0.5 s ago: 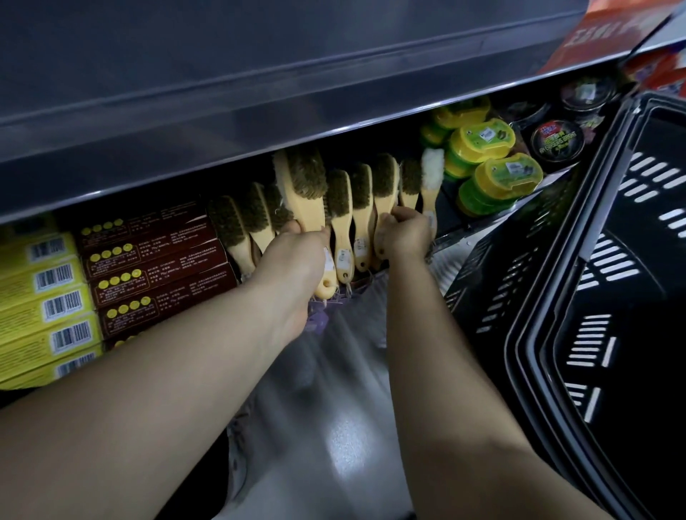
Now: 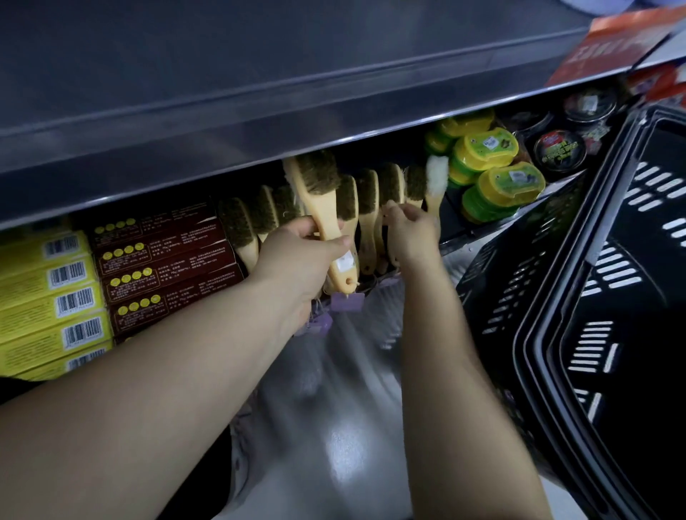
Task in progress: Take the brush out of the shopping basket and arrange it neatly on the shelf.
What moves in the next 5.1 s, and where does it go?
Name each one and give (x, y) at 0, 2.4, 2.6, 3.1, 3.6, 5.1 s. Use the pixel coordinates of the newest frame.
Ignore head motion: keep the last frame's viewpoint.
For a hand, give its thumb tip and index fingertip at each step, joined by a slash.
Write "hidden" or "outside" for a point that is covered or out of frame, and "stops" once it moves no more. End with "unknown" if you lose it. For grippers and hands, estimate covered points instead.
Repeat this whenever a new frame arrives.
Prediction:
wooden brush with dark and white bristles: (324, 214) (316, 228) stops
left hand: (348, 239)/(348, 219) (250, 361)/(251, 338) (105, 331)/(119, 323) (170, 358)/(134, 284) (142, 354)/(103, 286) (59, 332)/outside
right hand: (392, 200)/(381, 211) (281, 337)/(278, 329) (236, 329)/(239, 305) (221, 309)/(221, 281) (125, 285)/(116, 224) (49, 272)/(41, 233)

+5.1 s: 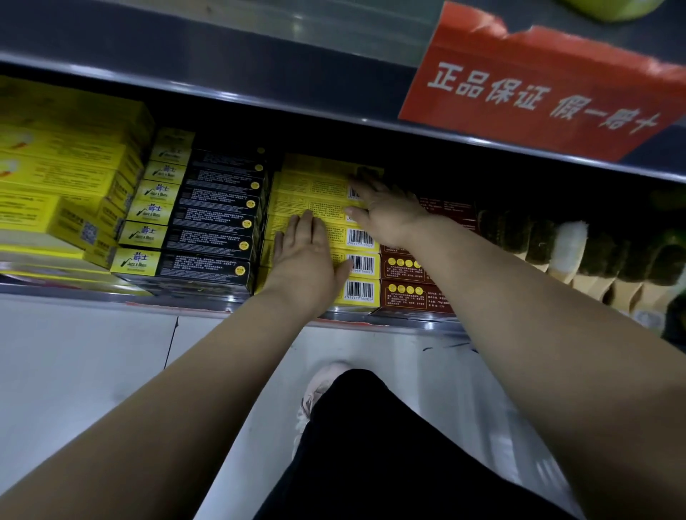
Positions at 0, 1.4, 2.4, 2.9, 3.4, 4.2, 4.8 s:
stack of yellow and red boxes: (59, 188) (59, 188) (59, 188) (59, 188) (77, 192) (81, 190) (108, 191)
left hand: (350, 256)/(316, 210) (331, 256)/(323, 209) (184, 284)/(186, 216) outside outside outside outside
right hand: (346, 206)/(347, 175) (331, 205)/(336, 171) (241, 273)/(258, 241) (99, 258)/(97, 212) (41, 243)/(50, 180) (45, 242)/(53, 188) (111, 189)/(139, 152)

